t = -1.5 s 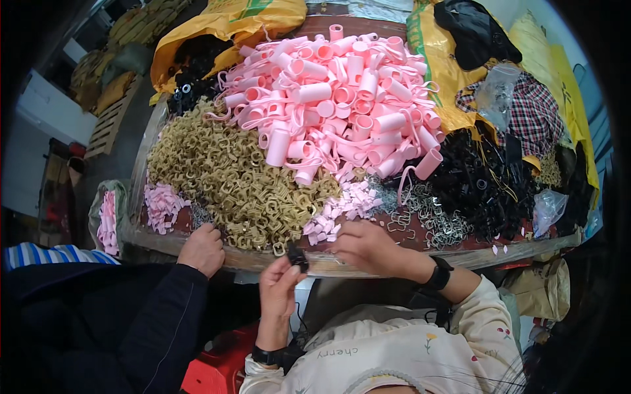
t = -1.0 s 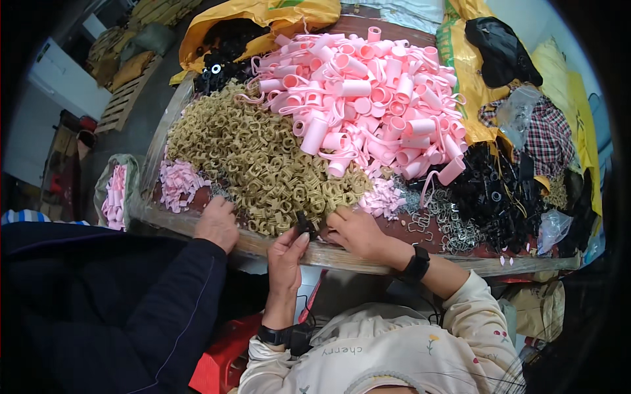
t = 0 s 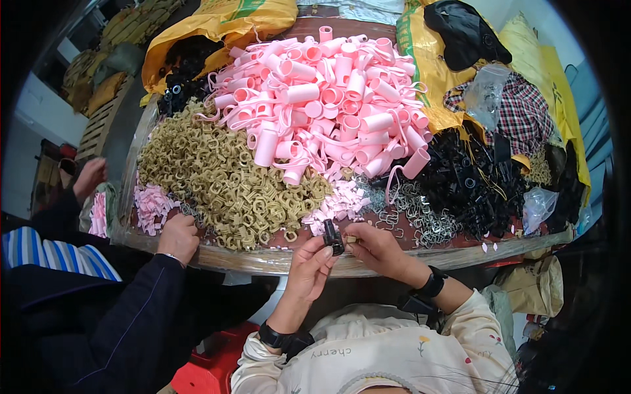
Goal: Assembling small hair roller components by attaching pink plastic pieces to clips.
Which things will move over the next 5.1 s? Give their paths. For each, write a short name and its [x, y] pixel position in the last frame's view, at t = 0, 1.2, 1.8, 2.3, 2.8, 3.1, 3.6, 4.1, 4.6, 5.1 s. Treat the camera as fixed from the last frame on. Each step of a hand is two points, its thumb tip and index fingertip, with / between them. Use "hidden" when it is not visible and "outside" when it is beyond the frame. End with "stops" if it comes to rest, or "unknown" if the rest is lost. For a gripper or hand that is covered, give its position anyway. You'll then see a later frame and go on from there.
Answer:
black plastic core: [333, 237] [307, 234] [298, 225] [304, 221] [317, 225] [333, 228] [355, 232] [355, 224] [362, 233] [365, 244]
tan plastic ring clip: [350, 239] [310, 244] [301, 234] [308, 233] [320, 236] [334, 239] [342, 236] [350, 233] [351, 238] hidden
small pink plastic tab: hidden hidden hidden [331, 222] [332, 232] [338, 247] [348, 249] [347, 236] [347, 240] hidden
pink tube with loop strap: [416, 164] [416, 164] [416, 164] [416, 164] [416, 164] [416, 164] [416, 164] [411, 159] [391, 224] [372, 245]
left hand: [327, 250]/[332, 236] [308, 248]/[310, 238] [300, 238]/[297, 228] [306, 236]/[304, 225] [315, 239]/[316, 228] [327, 242]/[332, 233] [341, 246]/[352, 239] [344, 235]/[350, 227] [341, 236]/[348, 225] [350, 246]/[352, 233]
right hand: [349, 246]/[347, 235] [347, 243]/[349, 235] [329, 227]/[331, 222] [333, 222]/[328, 219] [341, 227]/[333, 232] [343, 244]/[339, 239] [356, 247]/[355, 235] [409, 166]/[420, 147] [389, 234]/[385, 206] [376, 255]/[364, 232]

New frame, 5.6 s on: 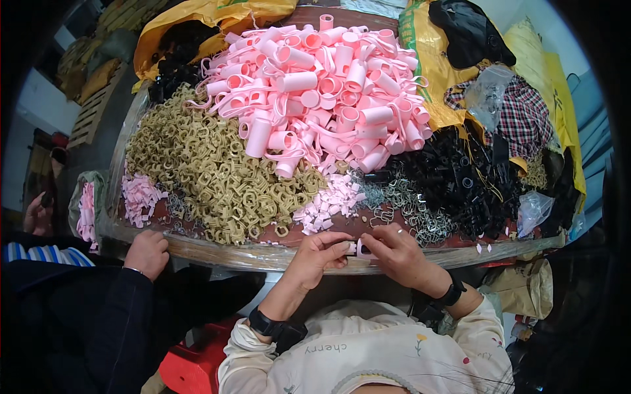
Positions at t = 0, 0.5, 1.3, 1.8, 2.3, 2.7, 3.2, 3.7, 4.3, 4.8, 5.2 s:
pink tube with loop strap: [368, 249] [369, 259] [376, 274] [383, 267] [480, 341] hidden hidden hidden hidden hidden hidden
second black plastic core: hidden hidden hidden hidden hidden hidden [359, 214] [350, 236] [354, 240] [349, 234] [348, 234]
left hand: [344, 245]/[349, 237] [358, 255]/[361, 242] [371, 273]/[369, 234] [379, 265]/[385, 239] [369, 217]/[365, 190] [381, 181]/[383, 164] [346, 208]/[349, 196] [332, 237]/[342, 229] [370, 244]/[367, 236] [365, 235]/[363, 232] [361, 235]/[361, 233]
right hand: [377, 256]/[365, 236] [375, 265]/[368, 247] [370, 314]/[358, 270] [372, 287]/[375, 262] [500, 320]/[507, 314] [506, 315]/[515, 308] [401, 235]/[397, 228] [384, 212]/[386, 207] [373, 238]/[370, 230] stops

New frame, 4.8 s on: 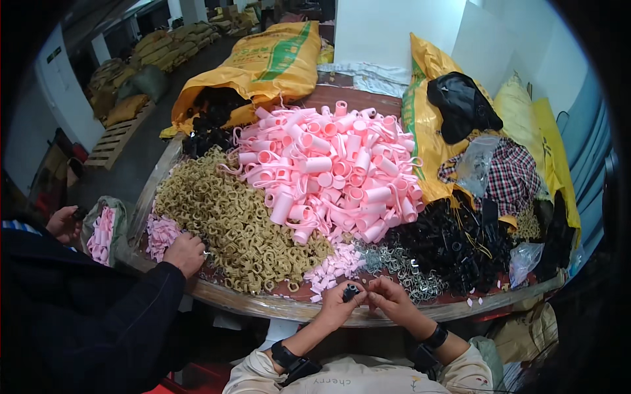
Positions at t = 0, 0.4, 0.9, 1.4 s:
second black plastic core: [350, 293] [349, 292] [358, 292] [361, 304]
left hand: [364, 293]/[362, 291] [361, 293]/[361, 292] [352, 295]/[362, 285] [353, 302]/[362, 297]
right hand: [370, 295]/[367, 290] [369, 297]/[369, 292] [377, 298]/[376, 293] [366, 310]/[366, 305]

